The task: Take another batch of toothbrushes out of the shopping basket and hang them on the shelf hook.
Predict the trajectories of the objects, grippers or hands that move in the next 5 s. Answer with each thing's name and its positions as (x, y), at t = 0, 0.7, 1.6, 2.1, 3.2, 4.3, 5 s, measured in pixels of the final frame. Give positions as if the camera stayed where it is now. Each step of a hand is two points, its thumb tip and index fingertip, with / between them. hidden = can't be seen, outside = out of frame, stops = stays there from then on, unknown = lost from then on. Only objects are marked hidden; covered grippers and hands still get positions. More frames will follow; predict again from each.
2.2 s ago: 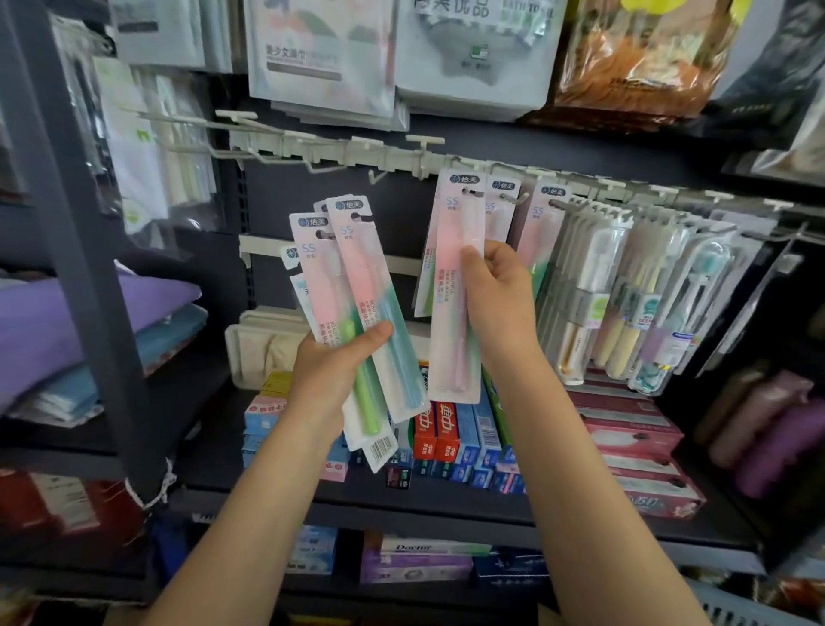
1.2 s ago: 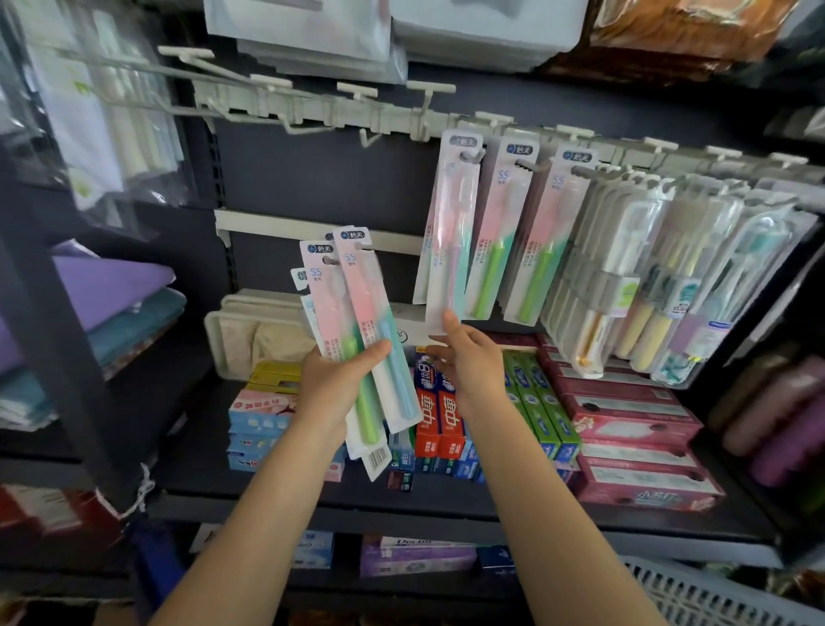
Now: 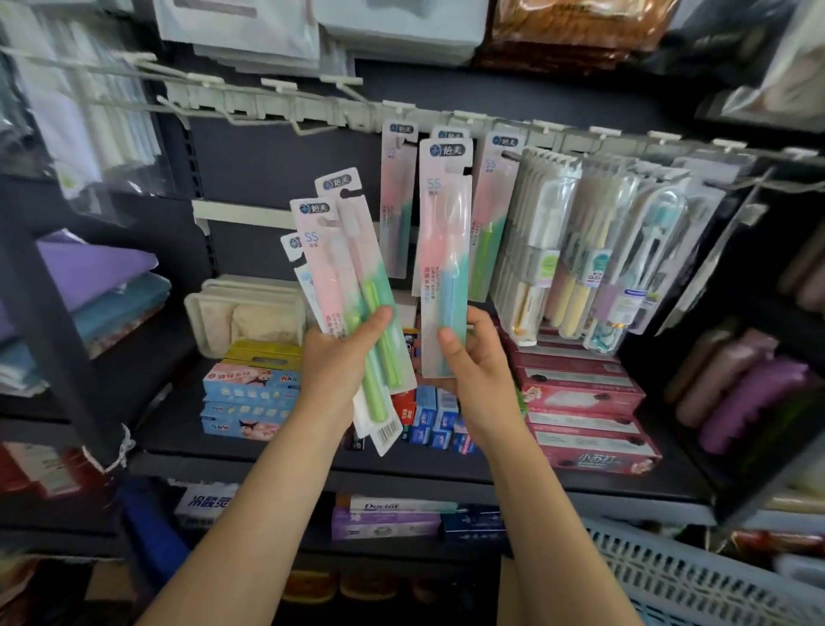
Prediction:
blue toothbrush in pink pack: (445, 258) (456, 250) (456, 246) (450, 240) (433, 214) stops
green toothbrush in pink pack: (369, 278) (366, 269) (356, 265) (360, 274) (459, 274) (544, 258) (518, 252)
green toothbrush in pink pack: (340, 314) (337, 303) (332, 296) (338, 304) (387, 299) (416, 303) (422, 314)
coral toothbrush in pink pack: (320, 323) (313, 312) (309, 306) (317, 310) (368, 310) (397, 316) (402, 319)
left hand: (391, 306)/(377, 301) (389, 299)/(369, 288) (379, 294)/(360, 284) (380, 302)/(362, 292) (413, 294)/(414, 306) (439, 289)/(450, 328) (443, 297)/(453, 331)
right hand: (441, 330)/(439, 312) (452, 310)/(451, 293) (448, 283)/(442, 278) (444, 297)/(439, 332) (457, 325)/(450, 325) (532, 292)/(524, 299) (500, 330)/(485, 345)

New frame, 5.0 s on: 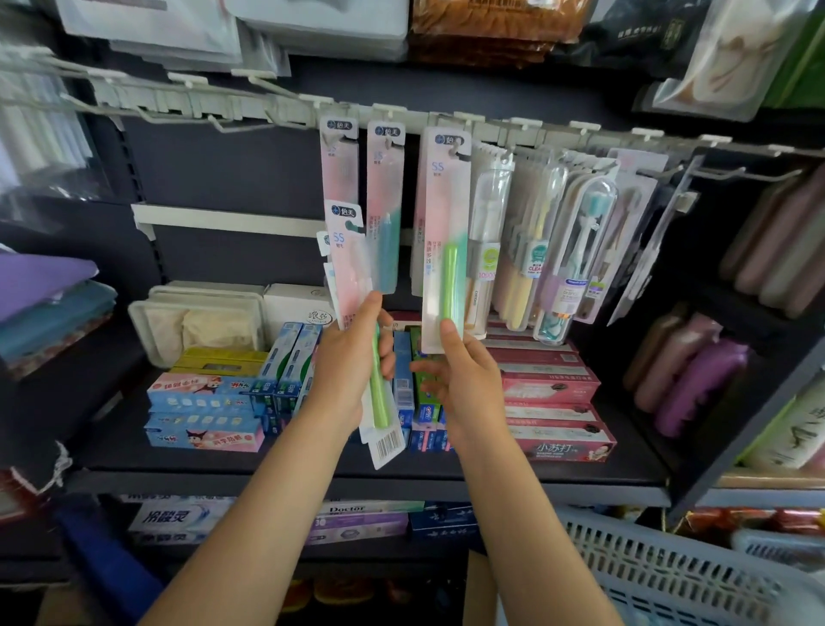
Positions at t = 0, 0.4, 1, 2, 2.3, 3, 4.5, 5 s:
green toothbrush in pink pack: (446, 243) (440, 225) (432, 211) stops
green toothbrush in pink pack: (358, 310) (361, 335) (367, 326) (382, 263) (372, 242) (386, 237) (346, 189) (346, 189)
coral toothbrush in pink pack: (338, 316) (344, 321) (341, 336) (281, 328) (281, 323) (297, 307) (305, 241) (316, 237)
left hand: (381, 292)/(391, 327) (365, 327)/(372, 331) (368, 319)/(363, 307) (290, 275)/(315, 293) (288, 270)/(318, 288) (284, 259)/(334, 284) (304, 203)/(310, 208) (317, 239)/(324, 250)
right hand: (442, 323)/(430, 339) (427, 312)/(417, 322) (373, 353)/(389, 346) (383, 302)/(371, 312) (376, 276)/(364, 279) (380, 326)/(375, 335) (318, 214)/(318, 226) (327, 247)/(327, 273)

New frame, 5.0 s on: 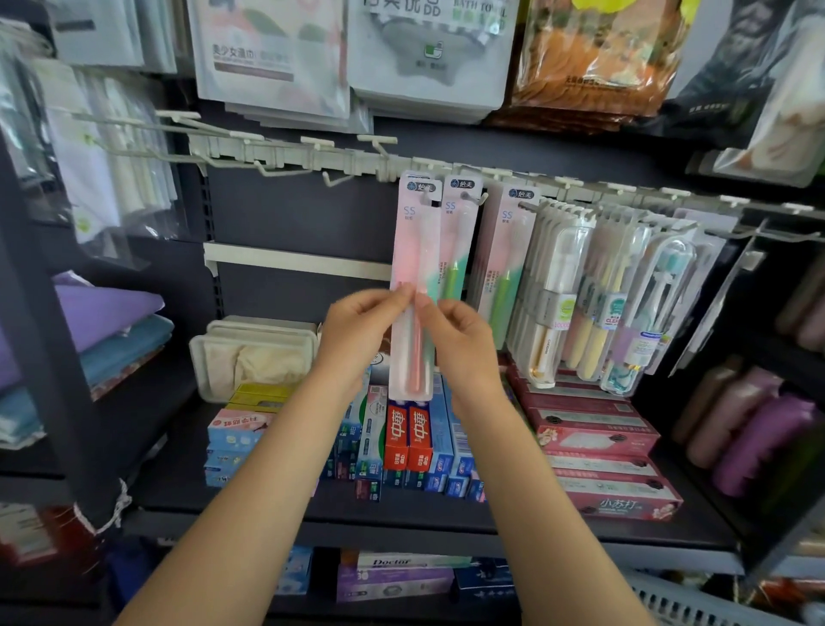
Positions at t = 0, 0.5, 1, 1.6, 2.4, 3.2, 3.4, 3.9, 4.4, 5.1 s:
green toothbrush in pink pack: (456, 252) (456, 252) (456, 252) (454, 257) (463, 227) stops
coral toothbrush in pink pack: (415, 287) (415, 262) (409, 253) stops
left hand: (410, 287)/(413, 298) (400, 330)/(401, 340) (389, 312)/(389, 321) (393, 313)/(391, 320) (408, 352)/(402, 352) outside outside outside outside outside
right hand: (420, 295)/(415, 320) (412, 338)/(402, 358) (437, 326)/(434, 339) (436, 328)/(433, 335) (449, 376)/(448, 389) outside outside outside outside outside

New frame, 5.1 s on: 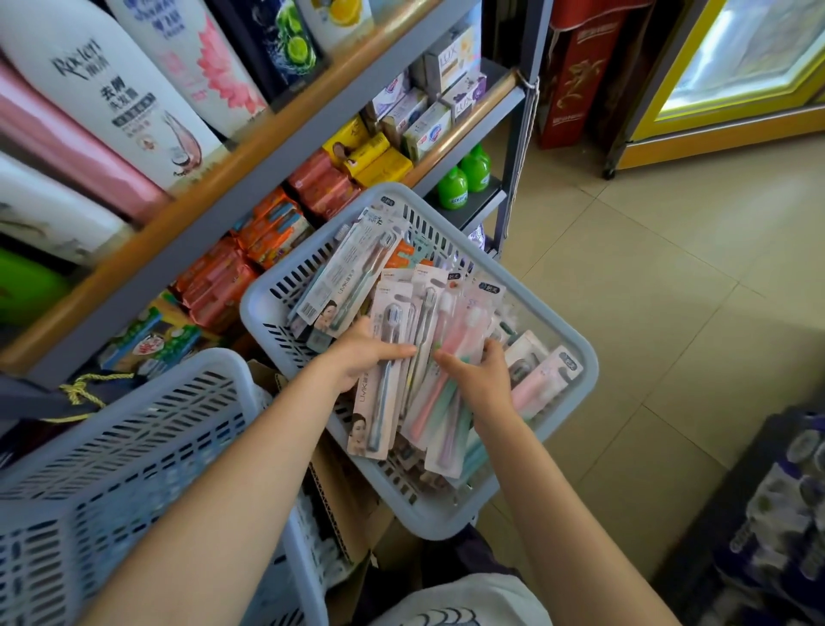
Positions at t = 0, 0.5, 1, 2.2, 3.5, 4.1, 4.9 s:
lilac toothbrush in pink pack: (460, 400) (454, 428) outside hidden hidden hidden hidden
coral toothbrush in pink pack: (452, 361) (445, 366) outside hidden hidden hidden hidden
gray toothbrush in white pack: (423, 348) (410, 326) outside hidden hidden hidden hidden
gray toothbrush in white pack: hidden (392, 354) outside hidden hidden hidden hidden
gray toothbrush in white pack: (384, 368) (367, 365) outside hidden hidden hidden hidden
left hand: (424, 349)/(392, 328) (399, 338)/(384, 309) outside/(13, 532) unknown
right hand: (435, 346)/(463, 338) (427, 343)/(448, 321) outside/(4, 506) unknown

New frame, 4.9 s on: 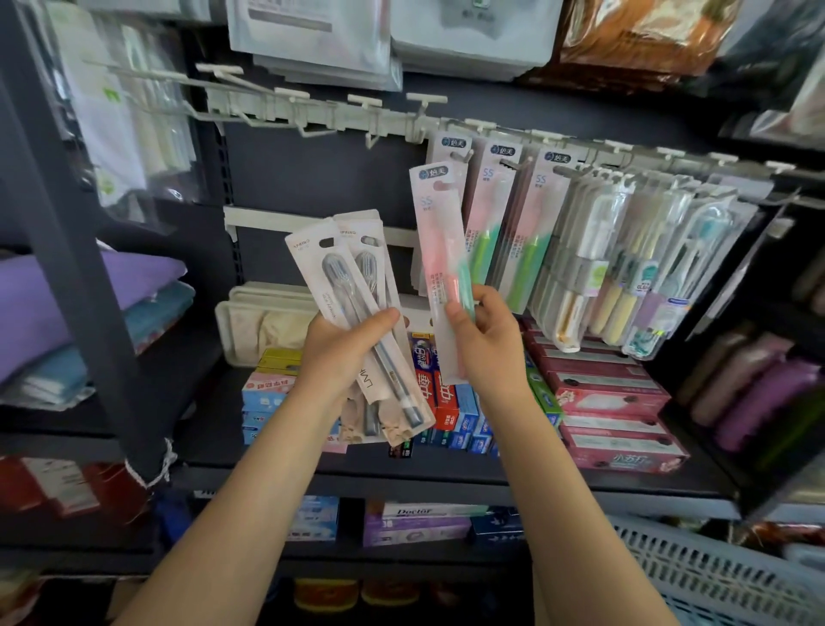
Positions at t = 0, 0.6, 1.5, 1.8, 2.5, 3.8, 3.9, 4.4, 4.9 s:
coral toothbrush in pink pack: (446, 271) (448, 233) (438, 209) stops
gray toothbrush in white pack: hidden hidden (421, 301) (402, 304) (419, 223) (403, 212) (401, 211) (400, 192) (400, 192)
gray toothbrush in white pack: (371, 303) (376, 292) (391, 306) (358, 303) (348, 290) (350, 294) (349, 293) (359, 299) (377, 287)
gray toothbrush in white pack: (360, 332) (362, 329) (376, 340) (339, 334) (331, 320) (336, 323) (335, 322) (343, 325) (332, 313)
left hand: (395, 311)/(388, 297) (396, 307)/(387, 294) (409, 321)/(403, 303) (379, 319)/(370, 302) (374, 302)/(372, 292) (368, 303)/(364, 296) (368, 302)/(364, 295) (361, 287)/(367, 291) (357, 279)/(357, 276)
right hand: (451, 300)/(449, 294) (452, 250)/(448, 277) (424, 330)/(416, 334) (426, 320)/(415, 325) (460, 235)/(455, 233) (399, 284)/(395, 305) (396, 275)/(393, 297) (400, 304)/(395, 326) (383, 287)/(380, 290)

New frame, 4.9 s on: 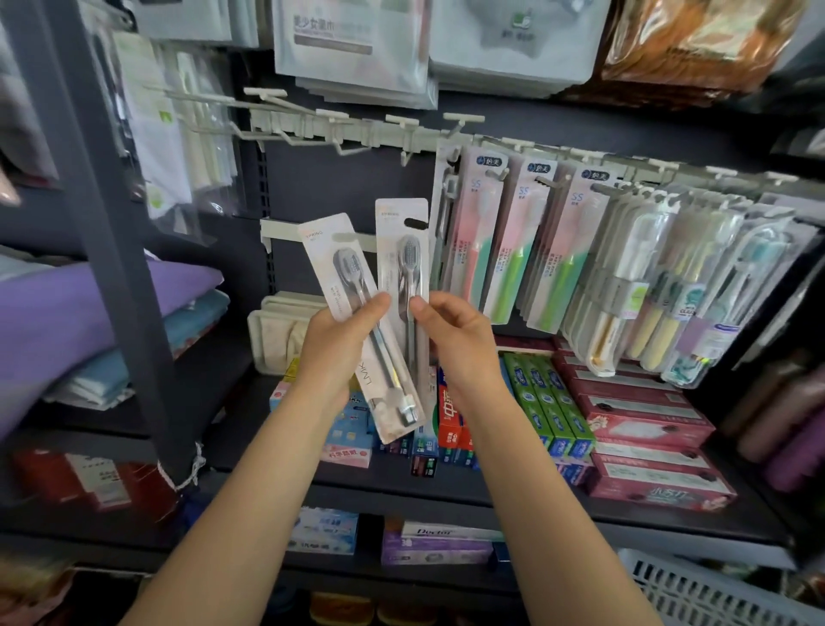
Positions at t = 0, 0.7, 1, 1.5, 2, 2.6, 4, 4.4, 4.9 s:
gray toothbrush in white pack: (407, 303) (407, 260) (405, 260) (399, 240) (403, 230) (397, 212) stops
gray toothbrush in white pack: (362, 328) (350, 284) (351, 280) (348, 320) (347, 314) (352, 274) (341, 245) (347, 230) (361, 216)
left hand: (388, 295)/(387, 292) (383, 239)/(375, 237) (382, 236)/(374, 234) (376, 291)/(369, 302) (361, 271)/(360, 281) (359, 237)/(362, 236) (344, 225)/(349, 238) (345, 307)/(350, 315) (352, 275)/(355, 288)
right hand: (413, 303)/(410, 307) (413, 228)/(401, 238) (409, 223)/(399, 242) (388, 304)/(387, 325) (395, 286)/(390, 303) (357, 262)/(350, 262) (347, 237)/(347, 263) (353, 316)/(351, 320) (363, 279)/(358, 296)

